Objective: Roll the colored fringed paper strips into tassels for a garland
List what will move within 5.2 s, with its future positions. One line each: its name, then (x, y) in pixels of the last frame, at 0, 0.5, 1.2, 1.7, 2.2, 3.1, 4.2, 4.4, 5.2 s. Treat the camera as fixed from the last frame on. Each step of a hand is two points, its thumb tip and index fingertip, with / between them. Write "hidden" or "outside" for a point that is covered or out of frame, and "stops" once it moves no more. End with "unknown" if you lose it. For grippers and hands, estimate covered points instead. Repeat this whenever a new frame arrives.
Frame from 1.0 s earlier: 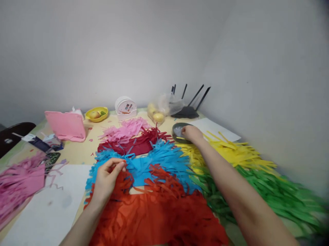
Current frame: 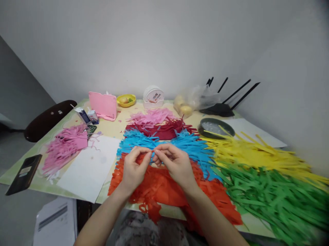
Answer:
orange fringed paper strip: (145, 164) (146, 169) (148, 168) (118, 158) (96, 132) (104, 131) stops
orange fringed paper strip: hidden hidden hidden hidden hidden (173, 189) (166, 178) (117, 152) (150, 176)
left hand: (149, 153)/(151, 155) (152, 160)/(149, 161) (153, 162)/(153, 160) (113, 145)/(114, 143) (118, 124)/(117, 121) (170, 207)/(168, 196) (144, 170)/(146, 170) (98, 149)/(97, 150) (130, 180)/(140, 174)
right hand: (154, 151)/(154, 153) (153, 157)/(151, 159) (155, 157)/(155, 162) (157, 158)/(154, 153) (171, 185)/(166, 183) (182, 200)/(182, 205) (171, 204)/(163, 191) (172, 201)/(165, 188) (171, 181)/(154, 172)

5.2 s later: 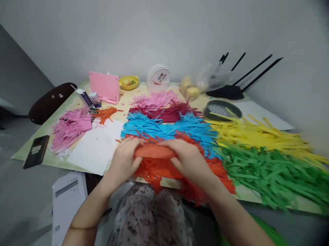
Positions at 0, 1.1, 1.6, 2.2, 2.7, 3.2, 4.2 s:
orange fringed paper strip: (154, 150) (159, 142) (160, 146) (160, 146) (160, 147) stops
left hand: (135, 154)/(145, 149) (137, 141)/(147, 135) (152, 143)/(144, 149) (147, 141)/(148, 142) (144, 146)/(146, 151) (149, 149)/(148, 148) (148, 148)/(150, 148)
right hand: (174, 154)/(158, 147) (183, 144)/(172, 149) (171, 146)/(165, 136) (174, 144)/(175, 146) (178, 148)/(174, 153) (171, 146)/(169, 148) (170, 147)/(168, 148)

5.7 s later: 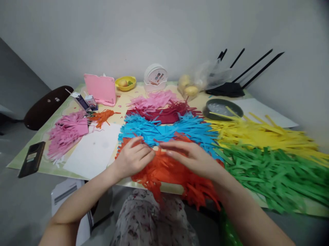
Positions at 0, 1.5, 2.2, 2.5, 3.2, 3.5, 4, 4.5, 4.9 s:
orange fringed paper strip: (157, 156) (149, 130) (157, 144) (149, 162) (153, 175) (157, 171) (151, 171) (115, 154) (78, 143)
left hand: (151, 156)/(155, 156) (143, 123)/(144, 126) (157, 142)/(158, 143) (156, 152)/(158, 153) (158, 159)/(159, 159) (159, 161)/(157, 156) (156, 162)/(155, 156) (102, 143)/(104, 141) (99, 141)/(101, 140)
right hand: (164, 156)/(157, 151) (206, 104)/(209, 102) (168, 142)/(166, 141) (161, 152)/(159, 150) (161, 155)/(160, 158) (164, 151)/(165, 156) (158, 153)/(162, 161) (156, 153)/(156, 148) (168, 147)/(167, 149)

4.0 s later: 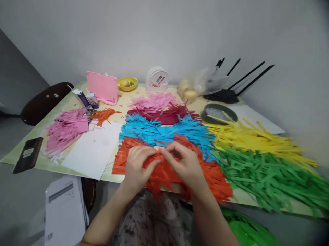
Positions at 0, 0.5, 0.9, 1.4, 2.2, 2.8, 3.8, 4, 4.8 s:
orange fringed paper strip: (158, 165) (118, 151) (79, 139) (89, 136) stops
blue fringed paper strip: hidden hidden hidden (164, 133) (169, 132) (170, 133) (145, 109) (147, 115) (153, 145)
left hand: (159, 159)/(158, 153) (104, 139)/(106, 137) (100, 138)/(101, 137) (159, 148)/(159, 149) (164, 144)/(167, 140) (171, 144)/(168, 138) (129, 107)/(130, 109) unknown
right hand: (162, 151)/(165, 159) (159, 151)/(159, 146) (169, 146)/(168, 148) (168, 147)/(165, 143) (174, 144)/(170, 144) (173, 140)/(174, 141) (169, 135)/(167, 126) (174, 131)/(174, 121) (170, 152)/(155, 145)

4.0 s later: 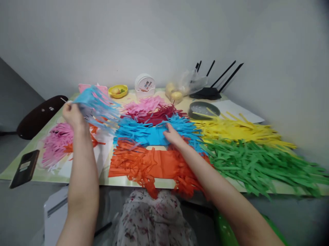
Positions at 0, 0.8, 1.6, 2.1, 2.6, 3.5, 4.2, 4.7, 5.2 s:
blue fringed paper strip: (136, 119) (142, 145) (149, 148) (151, 150) (149, 149) (153, 148) stops
right hand: (163, 131)/(163, 122) (157, 150)/(143, 144) (170, 144)/(159, 150) (177, 144)/(160, 154) (159, 151)/(156, 148) (160, 149)/(169, 151) (165, 146)/(167, 149) (161, 149)/(170, 155) (161, 149)/(168, 154)

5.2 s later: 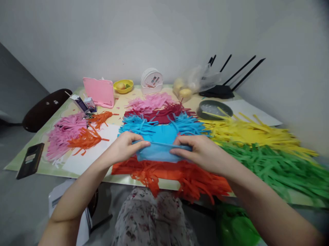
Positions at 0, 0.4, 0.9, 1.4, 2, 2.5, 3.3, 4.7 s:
left hand: (151, 145)/(142, 153) (153, 148)/(145, 153) (148, 148)/(151, 148) (146, 148)/(148, 155) (148, 147)/(147, 148) (144, 145)/(147, 148) (148, 146)/(150, 148) (146, 150)/(153, 152)
right hand: (170, 151)/(177, 156) (171, 152)/(175, 153) (178, 152)/(174, 152) (177, 145)/(176, 151) (171, 146)/(171, 148) (174, 149)/(169, 150) (169, 147)/(168, 148) (159, 153)/(153, 151)

